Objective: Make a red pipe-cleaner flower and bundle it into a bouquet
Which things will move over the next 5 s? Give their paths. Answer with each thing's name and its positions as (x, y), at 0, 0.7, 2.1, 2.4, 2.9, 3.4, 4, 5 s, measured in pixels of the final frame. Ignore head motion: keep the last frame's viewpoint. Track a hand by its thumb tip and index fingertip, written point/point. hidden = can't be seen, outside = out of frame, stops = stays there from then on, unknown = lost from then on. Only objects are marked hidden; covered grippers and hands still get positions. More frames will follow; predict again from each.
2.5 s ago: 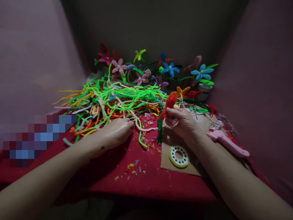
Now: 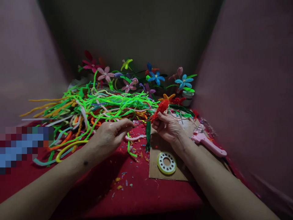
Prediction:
left hand: (129, 129)/(133, 129) (131, 131)/(136, 131) (132, 131)/(135, 129) (135, 131)/(136, 131) (135, 132)/(136, 131) (137, 132)/(139, 135) (136, 134)/(140, 132) (137, 131)/(139, 131)

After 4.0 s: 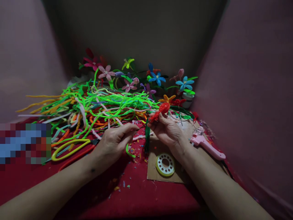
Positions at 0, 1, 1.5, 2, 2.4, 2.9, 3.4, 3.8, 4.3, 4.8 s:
right hand: (157, 112)/(160, 112) (157, 112)/(160, 113) (157, 112)/(160, 113) (155, 114)/(158, 113) (157, 112)/(159, 112) (156, 112)/(161, 114) (155, 114)/(159, 114) (155, 114)/(159, 114) (155, 113)/(158, 115) (155, 113)/(153, 113)

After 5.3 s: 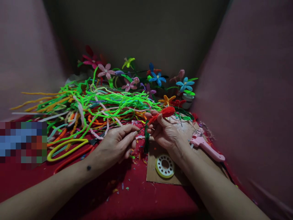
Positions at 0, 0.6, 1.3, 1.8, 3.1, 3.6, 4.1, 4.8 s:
red pipe-cleaner flower: (167, 112) (163, 110) (164, 111) (164, 111) (163, 112) (165, 111) (165, 113) (160, 113)
left hand: (138, 133)/(141, 137) (139, 132)/(139, 137) (139, 134)/(138, 137) (138, 134)/(137, 137) (137, 135)/(139, 138) (156, 127)/(153, 116) (152, 124)/(155, 121) (153, 125)/(150, 125)
right hand: (159, 113)/(153, 112) (154, 119)/(150, 113) (152, 118)/(149, 114) (151, 120)/(148, 117) (151, 121)/(148, 122) (152, 119)/(152, 117) (154, 119)/(156, 122) (153, 119)/(156, 121)

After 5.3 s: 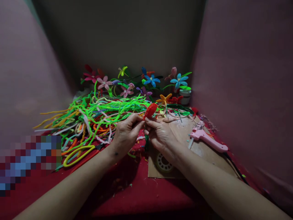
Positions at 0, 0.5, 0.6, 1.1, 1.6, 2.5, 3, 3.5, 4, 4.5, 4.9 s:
red pipe-cleaner flower: (151, 111) (150, 112) (150, 112) (149, 111) (149, 111) (149, 113) (151, 114) (134, 103) (126, 105) stops
left hand: (144, 122)/(145, 125) (145, 125)/(144, 127) (143, 125)/(144, 128) (145, 121)/(144, 123) (144, 119)/(142, 124) (146, 126)/(143, 123) (141, 126)/(145, 123) (132, 114)/(130, 116) (125, 116)/(123, 118) stops
right hand: (145, 120)/(147, 120) (146, 121)/(148, 121) (146, 121)/(149, 121) (144, 121)/(149, 123) (144, 121)/(149, 125) (143, 121)/(145, 121) (144, 121)/(149, 125) (148, 120)/(146, 115) (105, 208)/(93, 215) unknown

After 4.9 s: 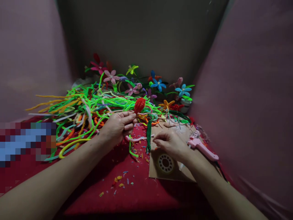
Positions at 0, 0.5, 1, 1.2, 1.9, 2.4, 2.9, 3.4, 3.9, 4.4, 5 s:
red pipe-cleaner flower: (140, 105) (141, 108) (141, 106) (142, 108) (144, 109) (140, 106) (140, 108) (143, 110) (144, 111) (151, 119) (153, 119)
yellow-green tape roll: (166, 163) (166, 163) (166, 163) (166, 163) (160, 135) (151, 131) (153, 139) (154, 143) (160, 148) (161, 144) (156, 145)
left hand: (139, 116)/(135, 119) (140, 117)/(136, 120) (139, 117)/(136, 121) (139, 119)/(136, 121) (141, 121)/(145, 123) (138, 119)/(142, 118) (140, 121)/(141, 121) (142, 123)/(143, 125) (142, 123)/(144, 125) (148, 128)/(149, 132) (151, 129)/(149, 133)
right hand: (155, 142)/(152, 146) (155, 124)/(155, 132) (173, 117)/(172, 118) (162, 156)/(159, 137) (157, 137)/(159, 118) (148, 132)/(146, 119) (145, 132)/(149, 136) (146, 138)/(146, 137) (149, 132)/(154, 136) (154, 128)/(154, 132) (150, 128)/(152, 134)

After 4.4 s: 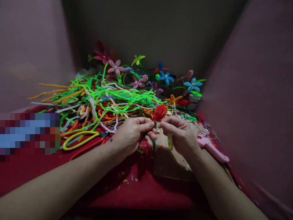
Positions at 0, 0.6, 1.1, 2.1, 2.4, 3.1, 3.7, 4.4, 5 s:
red pipe-cleaner flower: (159, 114) (161, 114) (162, 115) (172, 119) (171, 118) (163, 116) (164, 115) (163, 117) (163, 114)
yellow-green tape roll: (170, 142) (163, 143) (163, 144) (167, 145) (165, 146) (163, 144) (161, 142) (157, 141) (162, 141)
left hand: (155, 124)/(156, 129) (158, 125)/(156, 129) (158, 124)/(155, 129) (163, 127)/(160, 137) (161, 130)/(160, 131) (151, 125)/(155, 123) (155, 124)/(152, 129) (150, 129)/(151, 130) (157, 126)/(155, 133)
right hand: (162, 124)/(162, 129) (157, 124)/(160, 131) (157, 124)/(157, 125) (161, 128)/(163, 127) (159, 126)/(163, 123) unknown

